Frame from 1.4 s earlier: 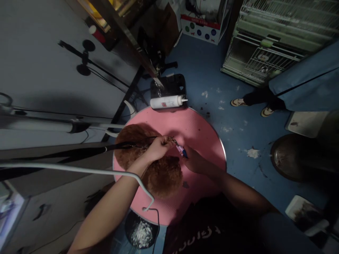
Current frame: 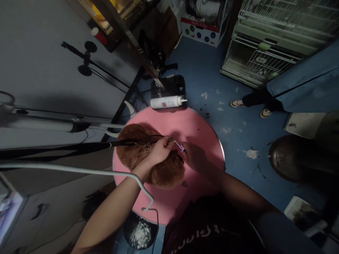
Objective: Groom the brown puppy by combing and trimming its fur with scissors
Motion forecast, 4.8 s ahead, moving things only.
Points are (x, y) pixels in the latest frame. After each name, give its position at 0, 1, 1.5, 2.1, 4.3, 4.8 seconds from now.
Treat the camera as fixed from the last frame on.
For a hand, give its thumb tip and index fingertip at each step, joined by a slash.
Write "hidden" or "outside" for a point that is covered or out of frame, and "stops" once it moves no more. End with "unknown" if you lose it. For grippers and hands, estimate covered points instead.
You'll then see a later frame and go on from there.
pink and blue nail clippers: (182, 147) (181, 148) (182, 148) (180, 148) (193, 235) (155, 229)
right hand: (181, 151)/(182, 146) (184, 152)/(179, 142) (182, 153)/(178, 143) (186, 150)/(179, 141) (187, 235)/(194, 216) (145, 236)/(153, 215)

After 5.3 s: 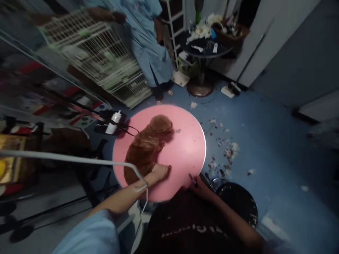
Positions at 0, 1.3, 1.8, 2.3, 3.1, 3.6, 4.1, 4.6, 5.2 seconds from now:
brown puppy: (147, 147) (143, 149) (141, 150) (140, 153) (141, 153) (142, 156) stops
pink and blue nail clippers: (193, 181) (166, 181) (164, 183) (163, 187) (168, 186) (165, 190) (164, 191) (164, 191) (168, 188)
left hand: (171, 171)/(167, 174) (156, 184)/(154, 188) (153, 185)/(150, 189) (154, 188)/(149, 192) (155, 191)/(155, 191) (157, 191)/(156, 191) (155, 193)/(155, 193) (154, 193)/(156, 193) (155, 188)/(157, 187)
right hand: (191, 188)/(190, 182) (170, 183)/(169, 174) (168, 184)/(166, 175) (169, 187)/(167, 178) (170, 187)/(170, 180) (168, 192)/(168, 183) (168, 191)/(168, 185) (167, 190)/(166, 186) (169, 190)/(169, 184)

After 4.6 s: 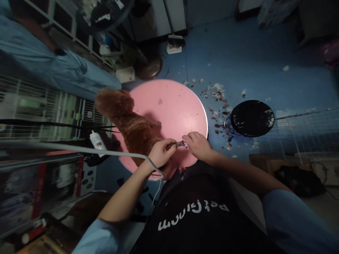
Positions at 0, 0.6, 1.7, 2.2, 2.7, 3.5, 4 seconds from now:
brown puppy: (134, 128) (136, 128) (146, 130) (144, 132) (143, 134) (121, 134) (121, 134)
pink and blue nail clippers: (184, 144) (186, 141) (188, 145) (193, 139) (129, 131) (131, 151) (133, 150)
left hand: (175, 146)/(178, 147) (171, 142)/(174, 142) (167, 142)/(172, 139) unknown
right hand: (185, 141)/(183, 140) (187, 141)/(184, 138) (188, 145)/(186, 142) (190, 142)/(188, 137) (129, 132)/(127, 134) (127, 149)/(129, 149) (127, 147)/(130, 146)

